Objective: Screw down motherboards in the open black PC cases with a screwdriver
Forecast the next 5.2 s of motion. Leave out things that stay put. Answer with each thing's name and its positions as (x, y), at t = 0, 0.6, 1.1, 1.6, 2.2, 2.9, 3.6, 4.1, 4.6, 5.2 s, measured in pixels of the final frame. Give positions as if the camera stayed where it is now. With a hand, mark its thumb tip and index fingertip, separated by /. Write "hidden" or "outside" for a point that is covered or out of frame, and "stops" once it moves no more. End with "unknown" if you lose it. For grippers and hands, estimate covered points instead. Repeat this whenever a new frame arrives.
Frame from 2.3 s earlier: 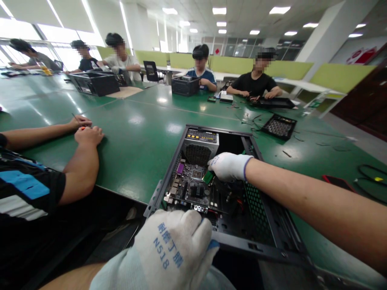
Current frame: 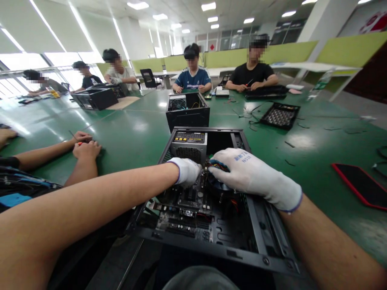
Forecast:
black PC case with yellow-labelled power supply: (206, 201) (204, 203) (205, 203) (204, 205) (204, 205) (204, 203) (203, 193) (178, 182) (121, 159) (73, 142)
left hand: (191, 185)/(198, 175) (193, 179)/(195, 175) (194, 177)/(195, 173) (195, 177)/(195, 174) (195, 179)/(196, 174) (191, 184)/(195, 177) (204, 177)/(203, 171) (149, 190)/(148, 190) (170, 197)/(174, 196) (170, 191)/(171, 190)
right hand: (210, 168)/(214, 166) (210, 170)/(213, 166) (211, 171)/(212, 167) (212, 172)/(215, 170) (211, 171)/(215, 169) (211, 172)/(215, 170) (243, 168)/(253, 141) (223, 169)/(218, 150) (149, 142)/(158, 137) (184, 121)/(189, 108)

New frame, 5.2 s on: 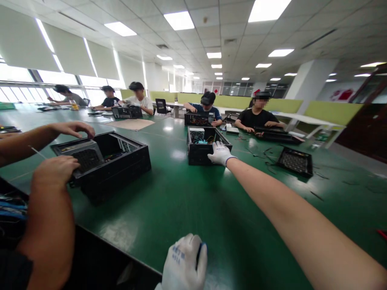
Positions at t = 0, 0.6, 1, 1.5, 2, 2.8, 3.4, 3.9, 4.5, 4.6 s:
black PC case with green motherboard: (207, 146) (209, 152) (223, 178) (259, 226) (282, 276) (289, 283) stops
teal CPU cooler fan: (202, 142) (202, 142) (202, 142) (202, 142) (202, 142) (262, 235) (260, 208) (254, 198) (262, 202) (264, 202)
left hand: (201, 246)/(202, 245) (200, 244)/(201, 246) (202, 246)/(201, 246) (260, 282)/(247, 282) outside outside outside outside outside outside
right hand: (208, 155)/(212, 143) (211, 159)/(215, 153) (224, 193)/(231, 186) outside/(280, 284) outside/(283, 275) (261, 258)/(259, 219) (256, 220)/(256, 197) (257, 212)/(247, 178) (268, 213)/(264, 189) (270, 213)/(265, 189)

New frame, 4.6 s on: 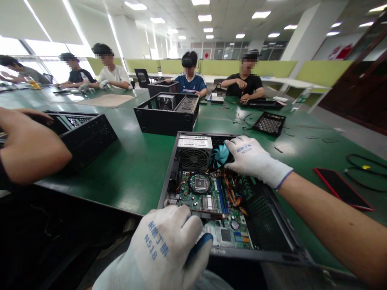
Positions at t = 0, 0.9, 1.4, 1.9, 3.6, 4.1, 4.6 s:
black PC case with green motherboard: (221, 200) (212, 205) (210, 203) (210, 204) (211, 199) (191, 184) (112, 161)
left hand: (204, 235)/(196, 241) (202, 187)/(205, 179) (203, 185)/(204, 179) (202, 183)/(205, 178) (215, 192)/(213, 177) (203, 206)/(196, 213) (173, 212)/(177, 209)
right hand: (226, 162)/(226, 145) (223, 160)/(226, 144) (221, 163)/(224, 145) (221, 163)/(223, 147) (253, 174)/(257, 156) (228, 177)/(231, 156) (140, 144)/(154, 134)

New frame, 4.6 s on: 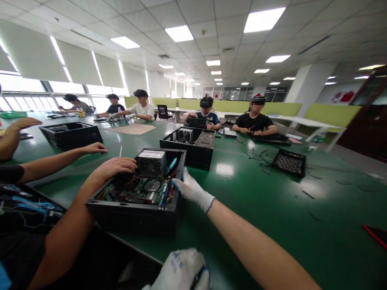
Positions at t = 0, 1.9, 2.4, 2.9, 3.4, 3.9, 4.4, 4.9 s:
black PC case with green motherboard: (142, 192) (103, 167) stops
large black PC case with red card: (189, 147) (231, 205) (255, 249) (257, 255) (260, 264) (261, 260) (262, 260) (254, 262)
black fan with silver heatsink: hidden (239, 215) (239, 215) (239, 215) (223, 213) (235, 190) (236, 187) (239, 191)
left hand: (200, 265)/(203, 261) (210, 230)/(205, 223) outside outside outside outside outside (240, 251)/(239, 237)
right hand: (169, 177)/(178, 167) (297, 268)/(289, 247) unknown

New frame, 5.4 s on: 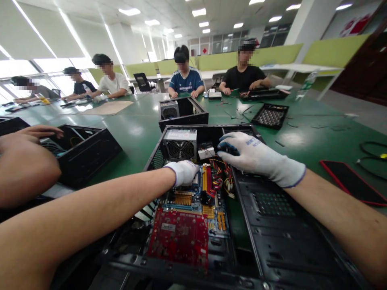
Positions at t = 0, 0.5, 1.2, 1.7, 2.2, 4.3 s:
large black PC case with red card: (218, 208) (215, 208) (217, 208) (215, 199) (215, 182) (83, 144)
black PC case with dark motherboard: (183, 112) (183, 112) (183, 112) (183, 112) (183, 112) (174, 118)
left hand: (194, 184)/(196, 175) (193, 183)/(194, 177) (194, 184)/(195, 176) (200, 183)/(199, 169) (207, 215)/(200, 206) unknown
right hand: (219, 153)/(218, 149) (219, 153)/(219, 151) (220, 154)/(219, 151) (238, 156)/(240, 142) (273, 169)/(267, 163) (178, 123)/(181, 117)

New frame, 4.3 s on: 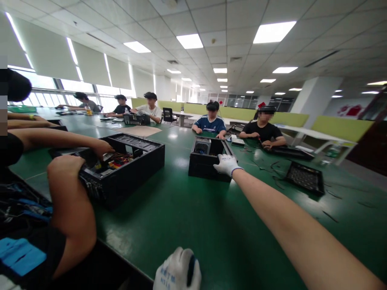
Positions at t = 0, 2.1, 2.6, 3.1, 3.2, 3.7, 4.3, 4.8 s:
black PC case with dark motherboard: (210, 158) outside outside outside outside outside outside outside
round black CPU cooler fan: hidden (269, 263) (243, 246) (243, 244) (245, 243) (286, 247) (280, 229) hidden
right hand: (216, 164)/(218, 159) outside (256, 281)/(252, 264) (260, 268)/(256, 262) (260, 268)/(256, 268) (291, 271)/(290, 267) (280, 231)/(279, 231) (287, 224)/(282, 222)

